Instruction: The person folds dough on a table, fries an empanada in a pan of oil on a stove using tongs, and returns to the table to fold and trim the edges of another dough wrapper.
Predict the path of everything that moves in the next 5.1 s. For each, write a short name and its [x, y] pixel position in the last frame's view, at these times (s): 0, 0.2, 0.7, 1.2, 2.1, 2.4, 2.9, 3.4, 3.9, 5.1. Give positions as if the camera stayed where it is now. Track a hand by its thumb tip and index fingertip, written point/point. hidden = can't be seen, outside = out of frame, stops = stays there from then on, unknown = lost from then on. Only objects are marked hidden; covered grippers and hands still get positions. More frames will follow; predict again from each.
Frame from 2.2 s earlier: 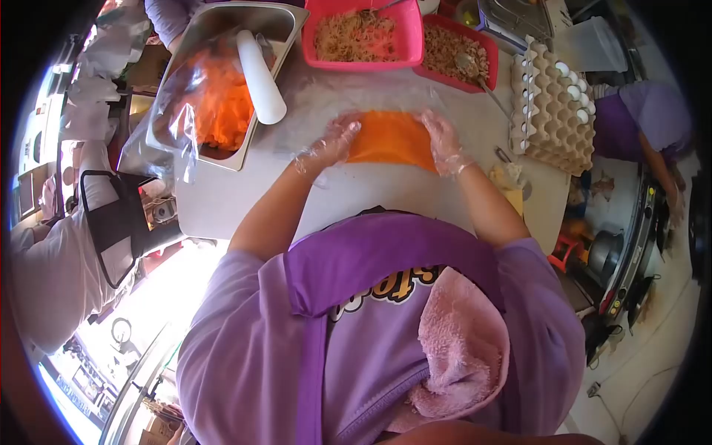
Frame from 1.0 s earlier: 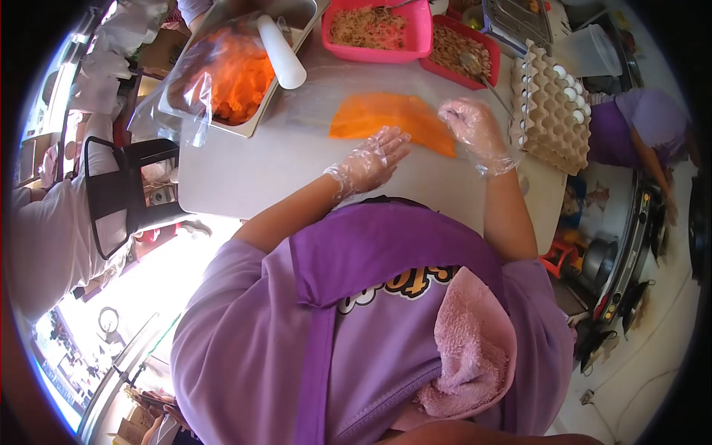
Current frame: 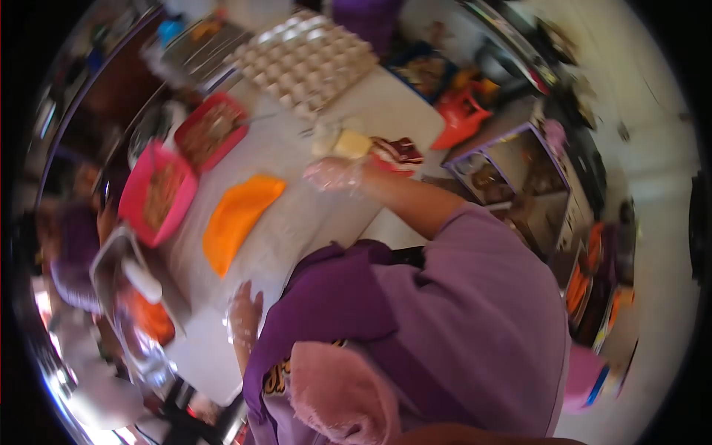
metal tongs with red grips: hidden hidden hidden [590, 255] [597, 249] [624, 231] [610, 137] [602, 122] [597, 120] [598, 118]
left hand: [261, 295]/[249, 282] [259, 282]/[247, 267] [321, 270]/[317, 252] [444, 207]/[440, 194] [522, 136]/[524, 134] [511, 126]/[512, 124] [524, 130]/[521, 127] [505, 137]/[500, 134] [517, 132]/[512, 130] [522, 129]/[515, 124]
right hand: [315, 183]/[307, 182] [335, 200]/[330, 201] [466, 243]/[465, 239] [568, 202]/[568, 201] [588, 264]/[596, 267] [611, 244]/[613, 250] [609, 153]/[607, 151] [606, 138]/[606, 139] [604, 137]/[602, 133] [605, 137]/[605, 127]

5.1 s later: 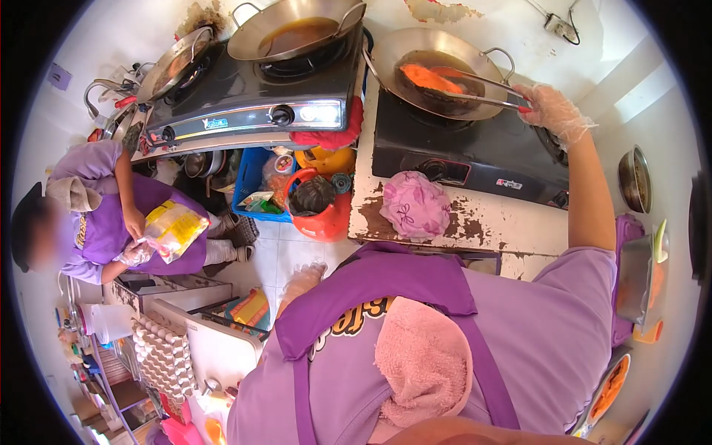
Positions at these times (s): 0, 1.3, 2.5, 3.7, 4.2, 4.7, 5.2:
clear plastic sheet: [211, 428] [211, 428] [211, 428] [211, 428] [211, 428] [213, 435] [227, 443]
metal tongs with red grips: [481, 89] [584, 274] [563, 361] hidden hidden hidden hidden
left hand: [327, 283]/[323, 267] [336, 268]/[345, 254] [426, 222]/[426, 188] [306, 427]/[299, 422] outside outside outside
right hand: [526, 114]/[516, 85] [589, 281]/[580, 270] [559, 366]/[574, 360] [285, 388]/[269, 376] [240, 444]/[234, 436] outside/[195, 442] outside

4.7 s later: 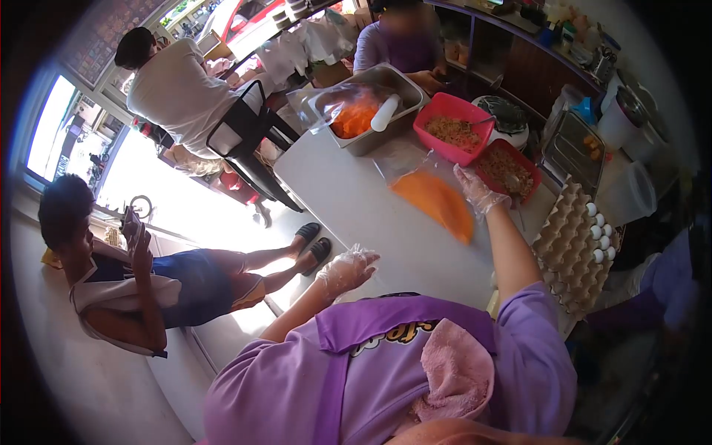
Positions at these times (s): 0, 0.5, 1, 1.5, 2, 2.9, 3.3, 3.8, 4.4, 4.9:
clear plastic sheet: [434, 184] [416, 203] [406, 221] [412, 226] [420, 225] stops
metal wheel cutter: hidden hidden hidden hidden [508, 258] [457, 221] [429, 202] [476, 235] [500, 242] [497, 244]
left hand: [372, 271]/[376, 257] [395, 239]/[412, 224] [369, 234]/[384, 215] [377, 228]/[389, 210] [366, 223]/[376, 204] [375, 205]/[381, 197] [434, 216]/[435, 229] [412, 219]/[422, 209] [395, 202]/[401, 186] [393, 203]/[399, 188]
right hand: [455, 171]/[456, 170] [381, 251]/[387, 241] [389, 248]/[399, 235] [362, 244]/[362, 236] [460, 260]/[473, 250] [495, 252]/[498, 249] [420, 230]/[429, 224] [467, 233]/[461, 246] [489, 250]/[503, 250] [438, 219]/[467, 208]

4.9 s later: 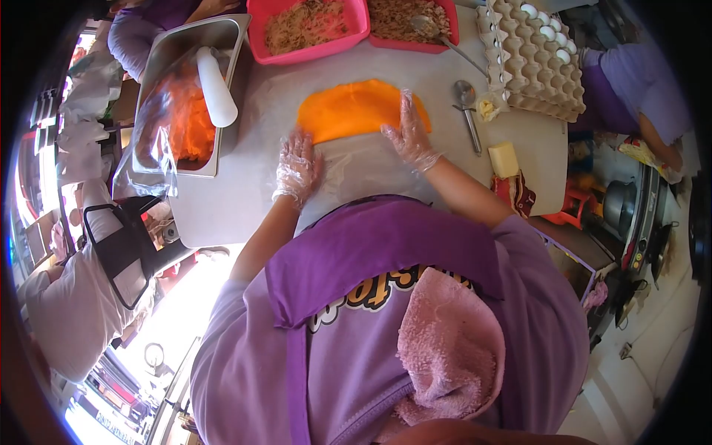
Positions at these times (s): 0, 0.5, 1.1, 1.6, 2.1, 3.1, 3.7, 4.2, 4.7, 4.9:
metal wheel cutter: [468, 111] [468, 111] [465, 101] [444, 121] [424, 147] [408, 109] [384, 89] [371, 78] [332, 79] [315, 94]
right hand: [383, 130]/[406, 96] [398, 110]/[405, 88] [453, 123]/[460, 96] [443, 128]/[450, 122] [419, 146]/[425, 136] [412, 115]/[421, 105] [400, 94]/[400, 81] [349, 81]/[364, 86] [350, 108]/[313, 97] [333, 113]/[307, 116]

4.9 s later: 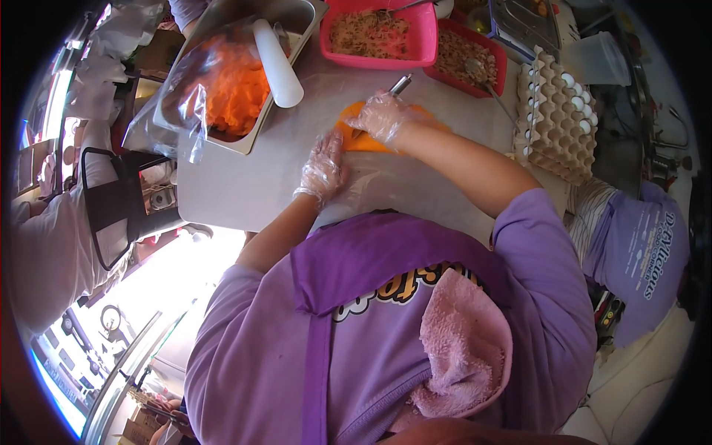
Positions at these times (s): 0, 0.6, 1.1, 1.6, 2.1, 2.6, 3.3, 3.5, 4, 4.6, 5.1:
metal wheel cutter: [380, 106] [421, 131] [504, 156] stops
orange dough trimmings: hidden hidden hidden hidden [351, 107] [466, 154] [389, 192] [376, 180] [369, 186] [368, 189] [373, 193]
left hand: [344, 162]/[338, 135] [328, 154]/[325, 131] [341, 163]/[342, 138] [335, 150]/[341, 142] [343, 112]/[343, 107] [424, 165]/[428, 138] [376, 151]/[403, 157] [366, 149]/[386, 153] [367, 165]/[374, 162] [367, 168]/[372, 164] [371, 170]/[382, 166]
right hand: [378, 127]/[351, 121] [418, 140]/[410, 123] [453, 166]/[457, 141] [444, 167]/[447, 149] [446, 150]/[456, 132] [465, 122]/[457, 113] [443, 162]/[427, 135] [449, 165]/[451, 139] [453, 168]/[451, 154] [453, 160]/[453, 149] [462, 140]/[459, 135]

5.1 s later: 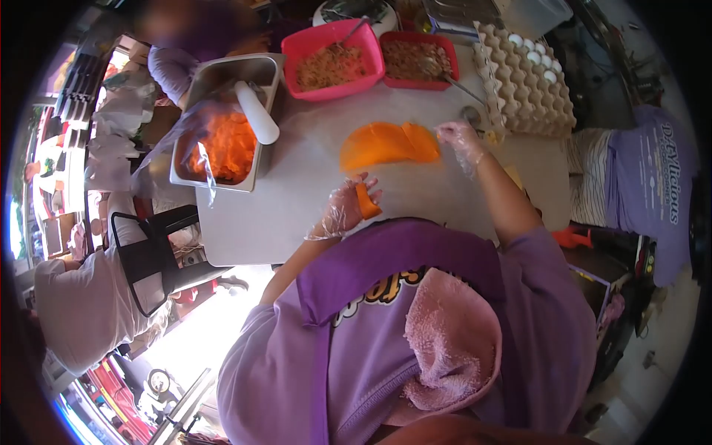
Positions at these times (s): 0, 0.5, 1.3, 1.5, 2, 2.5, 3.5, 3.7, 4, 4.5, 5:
orange dough trimmings: [366, 201] [365, 203] [363, 183] [332, 182] hidden hidden hidden hidden hidden hidden hidden
left hand: [357, 181]/[369, 176] [355, 182]/[367, 178] [342, 153]/[366, 150] [303, 139]/[320, 150] [226, 129]/[215, 118] [281, 147]/[271, 111] [381, 159]/[389, 169] [349, 158]/[346, 168] [295, 171]/[290, 185] [295, 176]/[296, 188] [316, 175]/[320, 180]
right hand: [437, 133]/[435, 130] [431, 151]/[428, 142] [370, 169]/[354, 156] [373, 152]/[364, 143] [415, 152]/[412, 148] [409, 154]/[403, 147] [385, 194]/[359, 196] [403, 169]/[385, 165] [438, 315]/[391, 292] [578, 356]/[540, 361] [603, 444]/[582, 418]

